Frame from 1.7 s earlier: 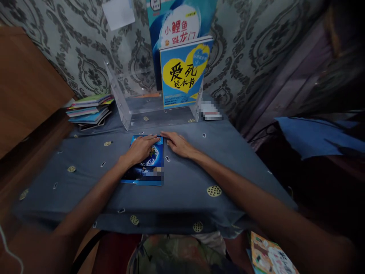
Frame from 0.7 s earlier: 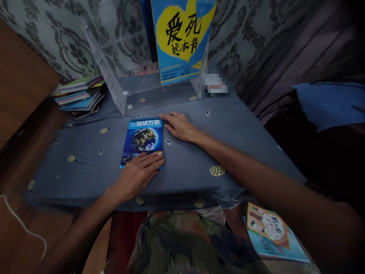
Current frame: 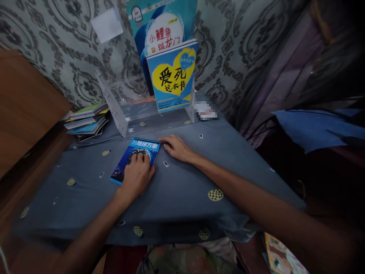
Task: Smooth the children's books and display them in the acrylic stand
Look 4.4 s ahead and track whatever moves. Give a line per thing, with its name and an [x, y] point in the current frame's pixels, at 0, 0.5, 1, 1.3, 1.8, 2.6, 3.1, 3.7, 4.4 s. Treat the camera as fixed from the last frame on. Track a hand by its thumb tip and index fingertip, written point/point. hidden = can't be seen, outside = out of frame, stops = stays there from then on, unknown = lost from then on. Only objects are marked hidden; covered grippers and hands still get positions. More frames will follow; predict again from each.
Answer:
left hand: [152, 165]/[147, 161] [150, 158]/[148, 163] [152, 160]/[149, 162] [154, 158]/[153, 158] [147, 147]/[153, 142] [138, 152]/[141, 145] [159, 187]/[164, 175] [155, 183]/[160, 177] [155, 161]/[161, 157]
right hand: [164, 145]/[156, 141] [168, 139]/[159, 131] [166, 145]/[155, 138] [166, 144]/[156, 136] [167, 145]/[156, 137] [152, 148]/[151, 142] [151, 147]/[150, 140] [158, 167]/[151, 165] [158, 184]/[152, 154]

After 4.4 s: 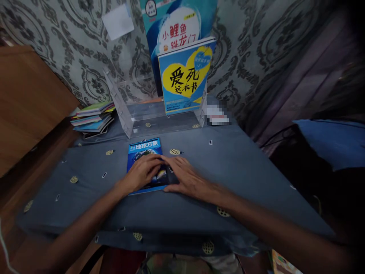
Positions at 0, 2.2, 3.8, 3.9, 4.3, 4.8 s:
blue book with Earth cover: [145, 164] [157, 137] [167, 134] [169, 134] [178, 117] [179, 120]
left hand: [159, 166]/[166, 161] [128, 119]/[142, 124] unknown
right hand: [161, 191]/[157, 159] [182, 156]/[170, 144] [189, 145]/[191, 137] [189, 144]/[190, 136] [193, 131]/[192, 126] [197, 131]/[194, 125]

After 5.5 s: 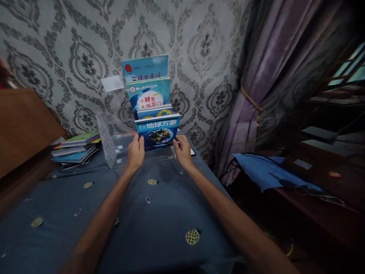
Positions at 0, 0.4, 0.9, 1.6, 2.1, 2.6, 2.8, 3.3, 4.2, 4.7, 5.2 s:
blue book with Earth cover: [158, 134] [158, 137] [157, 141] stops
light green book: [79, 139] [79, 139] [79, 139] [79, 139] [79, 139] [79, 139] [79, 139] [79, 139] [79, 139] [79, 139] [86, 137]
left hand: [143, 136]/[144, 140] [144, 139]/[146, 144] [144, 144]/[143, 147] [145, 144]/[145, 148] [145, 144]/[144, 148] [144, 143]/[144, 147] [142, 143]/[142, 147] [125, 157]/[127, 161] [116, 159]/[119, 159] [79, 140]/[80, 139] [86, 142]/[84, 142]
right hand: [173, 138]/[169, 138] [174, 142]/[171, 136] [174, 146]/[170, 137] [174, 147]/[171, 136] [175, 147]/[172, 136] [175, 147]/[172, 136] [176, 148]/[173, 139] [178, 157]/[177, 152] stops

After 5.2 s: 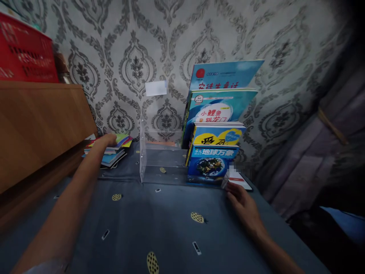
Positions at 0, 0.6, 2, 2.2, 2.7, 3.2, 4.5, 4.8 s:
light green book: [117, 139] [114, 141] [109, 184] [106, 199] [120, 236] [190, 269] [190, 256] [185, 253]
left hand: [116, 145]/[114, 143] [110, 146]/[110, 144] [104, 202]/[110, 196] [97, 221]/[107, 210] outside/[118, 256] outside/[174, 267] [186, 243]/[183, 216] [194, 223]/[192, 206]
right hand: [225, 190]/[224, 184] [225, 191]/[224, 183] [223, 193]/[221, 185] [222, 193]/[220, 184] [221, 194]/[216, 185] [204, 213]/[194, 202] [205, 212]/[195, 210] unknown

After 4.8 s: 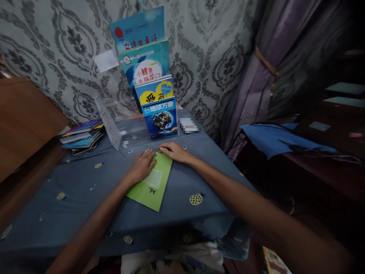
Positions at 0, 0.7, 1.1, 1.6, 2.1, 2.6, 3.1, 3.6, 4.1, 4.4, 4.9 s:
light green book: [151, 179] [151, 178] [151, 179] [151, 178] [151, 178] [151, 178] [136, 180] [136, 180] [136, 179] [139, 179] [139, 171]
left hand: [155, 161]/[156, 153] [157, 159]/[156, 154] [159, 159]/[169, 154] [161, 159]/[171, 156] [161, 159]/[171, 156] [161, 167]/[170, 166] [156, 173]/[155, 169] [155, 167]/[153, 172] [157, 171]/[154, 173] [137, 202]/[146, 179] [146, 193]/[150, 177]

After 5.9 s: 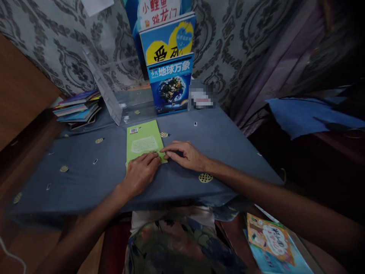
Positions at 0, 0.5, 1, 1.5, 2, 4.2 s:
light green book: [145, 144] [144, 143] [143, 147] [134, 151] [131, 150] [132, 148]
left hand: [158, 163]/[160, 161] [158, 166]/[161, 162] [155, 136]/[157, 131] [143, 141]/[149, 137] [148, 171]/[156, 164] [127, 165]/[140, 155]
right hand: [166, 153]/[159, 155] [164, 162]/[161, 163] [165, 159]/[165, 161] [161, 137]/[154, 137] [162, 140]/[154, 138] [138, 197]/[110, 183]

